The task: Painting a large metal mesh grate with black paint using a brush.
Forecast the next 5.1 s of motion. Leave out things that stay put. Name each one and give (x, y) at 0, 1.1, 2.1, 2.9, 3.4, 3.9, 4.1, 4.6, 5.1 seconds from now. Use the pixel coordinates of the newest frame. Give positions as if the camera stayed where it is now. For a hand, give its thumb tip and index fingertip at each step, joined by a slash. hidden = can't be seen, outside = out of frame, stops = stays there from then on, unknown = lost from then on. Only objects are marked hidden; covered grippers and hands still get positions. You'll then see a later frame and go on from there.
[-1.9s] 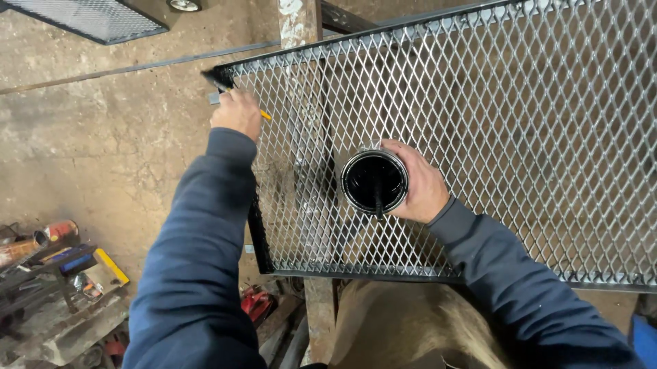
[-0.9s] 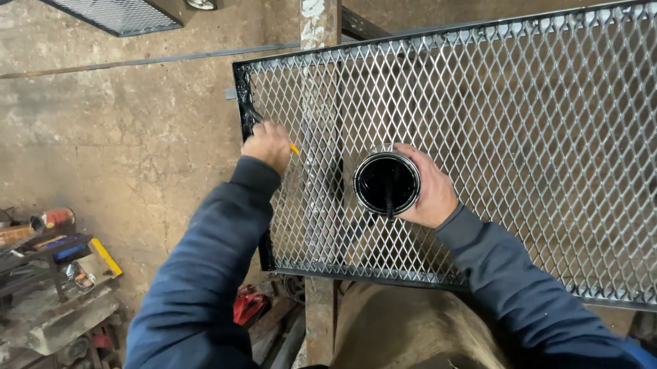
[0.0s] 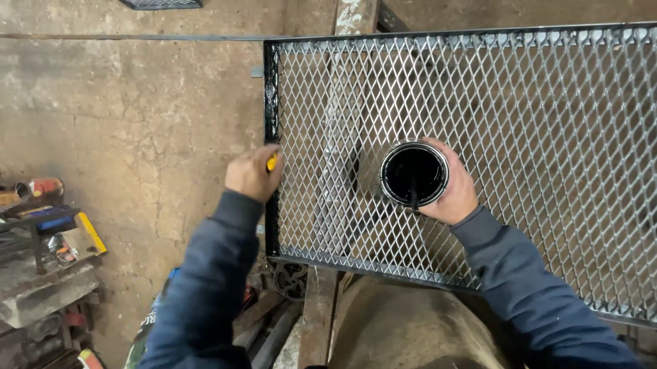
yellow-handled paintbrush: (272, 160) (268, 88) (217, 102) (225, 82) (228, 80) (226, 83) (224, 81) stops
open can of black paint: (414, 174) (431, 156) (443, 142) (448, 139) (455, 138) (456, 138) (452, 136) (450, 135) (447, 132)
left hand: (279, 150)/(276, 139) (272, 98)/(271, 103) (212, 99)/(216, 96) (221, 76)/(227, 75) (222, 75)/(228, 76) (219, 78)/(225, 83) (218, 76)/(223, 76) (211, 75)/(215, 76) (213, 74)/(218, 73)
right hand: (408, 195)/(431, 140) (420, 193)/(430, 151) (435, 176)/(442, 131) (440, 177)/(450, 132) (446, 175)/(455, 131) (446, 175)/(456, 126) (442, 175)/(452, 125) stops

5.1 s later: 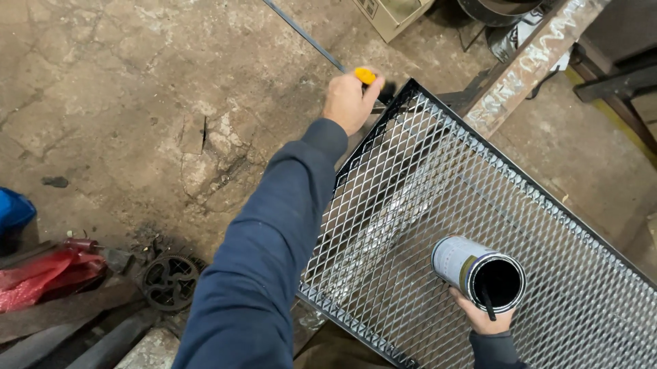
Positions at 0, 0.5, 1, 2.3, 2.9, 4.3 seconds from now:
yellow-handled paintbrush: (373, 84) (358, 81) (218, 235) (263, 244) (254, 240) (212, 260)
open can of black paint: (479, 274) (480, 266) (478, 253) (494, 251) (491, 248) (470, 238)
left hand: (378, 77)/(376, 76) (356, 74)/(352, 74) (219, 224)/(225, 231) (266, 239)/(260, 239) (262, 239)/(259, 235) (213, 261)/(217, 249)
right hand: (453, 295)/(483, 269) (455, 293)/(484, 265) (451, 269)/(476, 247) (470, 269)/(500, 243) (468, 266)/(492, 243) (445, 255)/(471, 231)

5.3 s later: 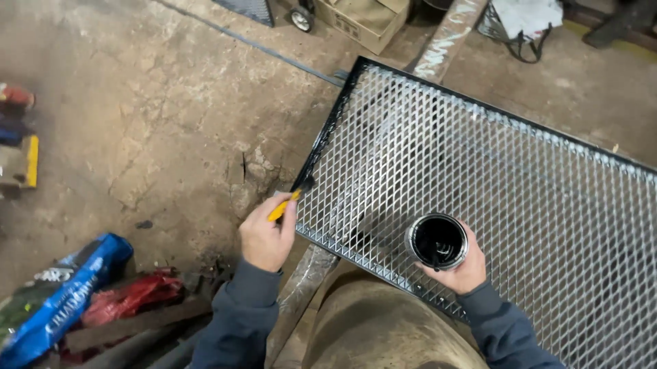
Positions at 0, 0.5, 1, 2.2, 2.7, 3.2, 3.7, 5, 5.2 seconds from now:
yellow-handled paintbrush: (292, 199) (317, 219) (327, 192) (438, 226) (434, 221) (430, 219) (429, 219) (338, 74) (342, 66)
open can of black paint: (437, 241) (428, 238) (421, 241) (419, 234) (422, 233) (422, 233) (423, 233) (437, 239) (436, 239)
left hand: (290, 202)/(286, 194) (322, 237)/(320, 217) (330, 206)/(326, 191) (435, 239)/(440, 221) (435, 233)/(434, 214) (434, 229)/(432, 213) (431, 230)/(430, 212) (341, 68)/(337, 67) (345, 63)/(342, 64)
right hand: (420, 265)/(453, 219) (415, 261)/(442, 216) (408, 265)/(433, 222) (404, 256)/(438, 209) (405, 259)/(443, 208) (405, 256)/(444, 209) (406, 260)/(442, 209) (414, 251)/(457, 226) (412, 252)/(450, 227)

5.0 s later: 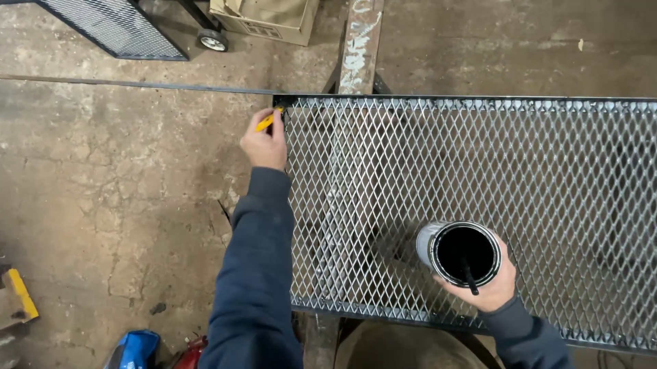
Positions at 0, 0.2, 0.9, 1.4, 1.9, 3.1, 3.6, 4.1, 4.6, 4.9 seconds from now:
yellow-handled paintbrush: (275, 116) (274, 106) (291, 108) (300, 102) (284, 107) (302, 95) (342, 181) (459, 243) (457, 231) (446, 228)
open can of black paint: (459, 252) (458, 251) (447, 242) (450, 246) (450, 247) (451, 239) (440, 233) (443, 227) stops
left hand: (274, 110)/(271, 109) (276, 102)/(273, 103) (291, 104)/(287, 104) (296, 98)/(292, 98) (288, 99)/(283, 100) (304, 94)/(300, 95) (338, 186)/(334, 173) (457, 257)/(459, 240) (458, 241)/(455, 225) (448, 238)/(443, 222)
right hand: (440, 275)/(474, 229) (438, 273)/(467, 232) (427, 266)/(459, 224) (429, 266)/(462, 223) (430, 268)/(468, 221) (432, 266)/(467, 223) (425, 256)/(463, 208) (430, 247)/(469, 200) stops

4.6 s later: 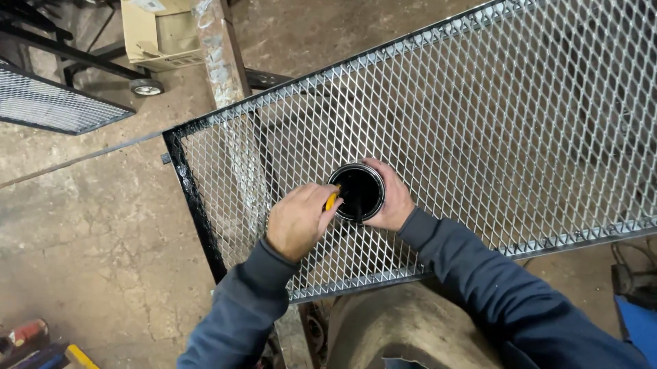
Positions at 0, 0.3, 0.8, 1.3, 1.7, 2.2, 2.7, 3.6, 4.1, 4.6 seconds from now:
yellow-handled paintbrush: (337, 195) (336, 195) (316, 203) (265, 185) (208, 160) (208, 151) (210, 145) (214, 138) (205, 144) (205, 141)
open can of black paint: (356, 192) (356, 193) (358, 191) (389, 174) (395, 180) (398, 180) (396, 182) (398, 182) (403, 181) (410, 183)
left hand: (340, 203)/(333, 191) (340, 203)/(332, 191) (315, 206)/(307, 199) (241, 197)/(255, 193) (208, 159)/(207, 156) (209, 148)/(208, 146) (208, 141)/(207, 142) (211, 135)/(209, 136) (202, 138)/(199, 139) (203, 138)/(202, 140)
right hand: (352, 215)/(370, 160) (350, 218)/(369, 160) (356, 211)/(371, 160) (374, 200)/(401, 148) (379, 207)/(401, 155) (382, 208)/(408, 155) (379, 207)/(404, 155) (382, 209)/(401, 159) (387, 211)/(409, 160) (407, 200)/(415, 165)

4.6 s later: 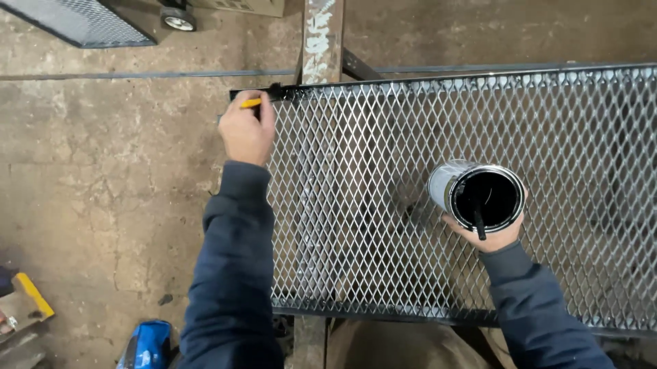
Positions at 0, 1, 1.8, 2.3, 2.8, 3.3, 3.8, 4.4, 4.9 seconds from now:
yellow-handled paintbrush: (264, 98) (261, 121) (245, 117) (233, 115) (283, 110) (287, 100) (280, 111) (275, 94) (221, 109)
left hand: (263, 94)/(260, 96) (266, 123)/(259, 111) (250, 120)/(244, 111) (238, 118)/(233, 111) (287, 118)/(284, 106) (290, 111)/(286, 100) (286, 123)/(282, 105) (272, 95)/(272, 91) (220, 98)/(221, 106)
right hand: (476, 216)/(484, 176) (446, 221)/(480, 172) (446, 220)/(479, 176) (448, 217)/(479, 174) stops

